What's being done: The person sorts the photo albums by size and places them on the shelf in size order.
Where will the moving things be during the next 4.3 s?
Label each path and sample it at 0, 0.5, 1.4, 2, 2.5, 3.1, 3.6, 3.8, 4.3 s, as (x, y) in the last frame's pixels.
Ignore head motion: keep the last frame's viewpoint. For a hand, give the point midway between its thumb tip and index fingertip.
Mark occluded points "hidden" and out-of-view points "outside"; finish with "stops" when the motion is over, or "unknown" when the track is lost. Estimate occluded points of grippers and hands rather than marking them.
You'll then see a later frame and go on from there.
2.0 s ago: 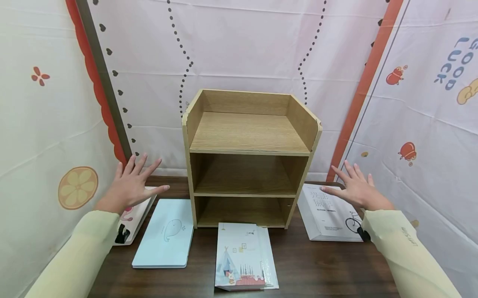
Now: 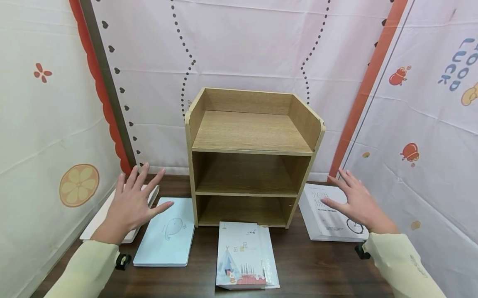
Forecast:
left hand: (163, 187) (172, 196) (192, 213) (220, 225) (240, 231) (261, 232) (267, 224) (272, 224) (285, 224)
right hand: (325, 190) (323, 196) (322, 206) (328, 216) (334, 218) (338, 224) (343, 223) (344, 222) (348, 219)

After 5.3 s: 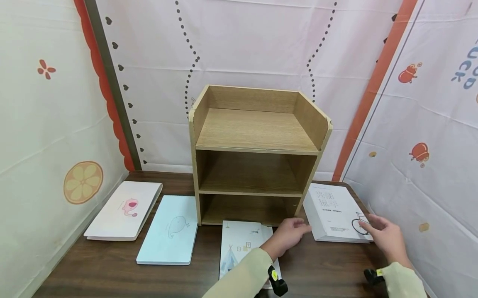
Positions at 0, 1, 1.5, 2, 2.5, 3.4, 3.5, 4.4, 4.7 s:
left hand: (307, 225) (313, 232) (317, 229) (313, 225) (314, 226) (315, 227) (315, 225) (316, 222) (316, 220)

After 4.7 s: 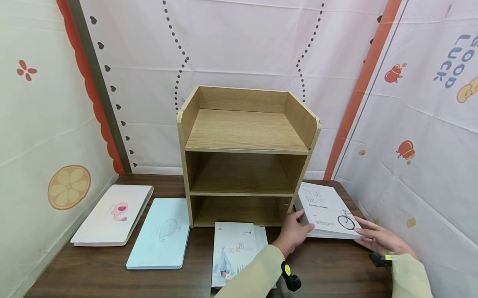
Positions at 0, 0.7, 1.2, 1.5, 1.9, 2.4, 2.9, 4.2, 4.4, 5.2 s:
white photo album with bicycle drawing: (326, 209) (326, 210) (326, 210) (327, 211) (326, 211) (327, 209) (328, 208) (332, 202) (332, 200) (336, 196)
left hand: (308, 218) (307, 217) (308, 217) (308, 218) (307, 218) (307, 217) (308, 216) (310, 210) (311, 209) (316, 205)
right hand: (355, 224) (356, 227) (356, 226) (356, 226) (355, 227) (357, 225) (359, 224) (363, 218) (364, 216) (372, 212)

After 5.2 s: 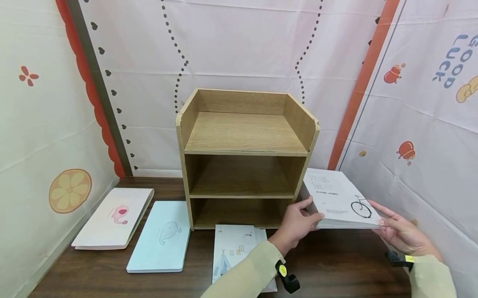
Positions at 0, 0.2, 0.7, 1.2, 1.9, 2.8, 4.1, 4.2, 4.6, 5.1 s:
white photo album with bicycle drawing: (337, 197) (338, 196) (341, 192) (343, 188) (346, 182) (349, 174) (354, 163) (355, 162) (355, 159) (355, 155)
left hand: (316, 207) (318, 205) (321, 200) (323, 196) (326, 190) (328, 182) (334, 170) (335, 170) (333, 166) (333, 162)
right hand: (373, 213) (375, 211) (379, 207) (381, 204) (386, 198) (390, 190) (398, 179) (398, 178) (398, 174) (398, 169)

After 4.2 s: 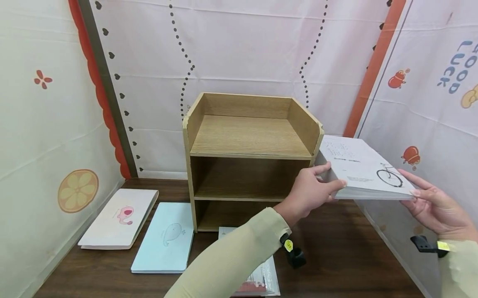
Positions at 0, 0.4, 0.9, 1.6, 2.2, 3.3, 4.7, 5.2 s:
white photo album with bicycle drawing: (358, 166) (359, 162) (359, 159) (359, 154) (360, 151) (364, 142) (370, 133) (372, 128)
left hand: (338, 173) (337, 169) (337, 165) (336, 160) (337, 156) (342, 147) (346, 138) (347, 131)
right hand: (403, 182) (403, 178) (403, 173) (402, 168) (404, 163) (413, 156) (421, 145) (424, 138)

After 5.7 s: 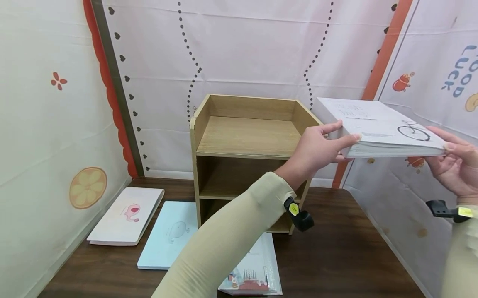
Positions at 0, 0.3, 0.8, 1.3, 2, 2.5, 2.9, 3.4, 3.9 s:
white photo album with bicycle drawing: (376, 126) (377, 124) (379, 119) (379, 116) (369, 115) (357, 116) (347, 117) (337, 116) (328, 117)
left hand: (350, 128) (351, 127) (351, 122) (352, 119) (339, 118) (325, 119) (314, 120) (303, 119) (290, 121)
right hand: (429, 134) (432, 131) (437, 127) (438, 124) (422, 122) (407, 125) (397, 126) (387, 126) (375, 128)

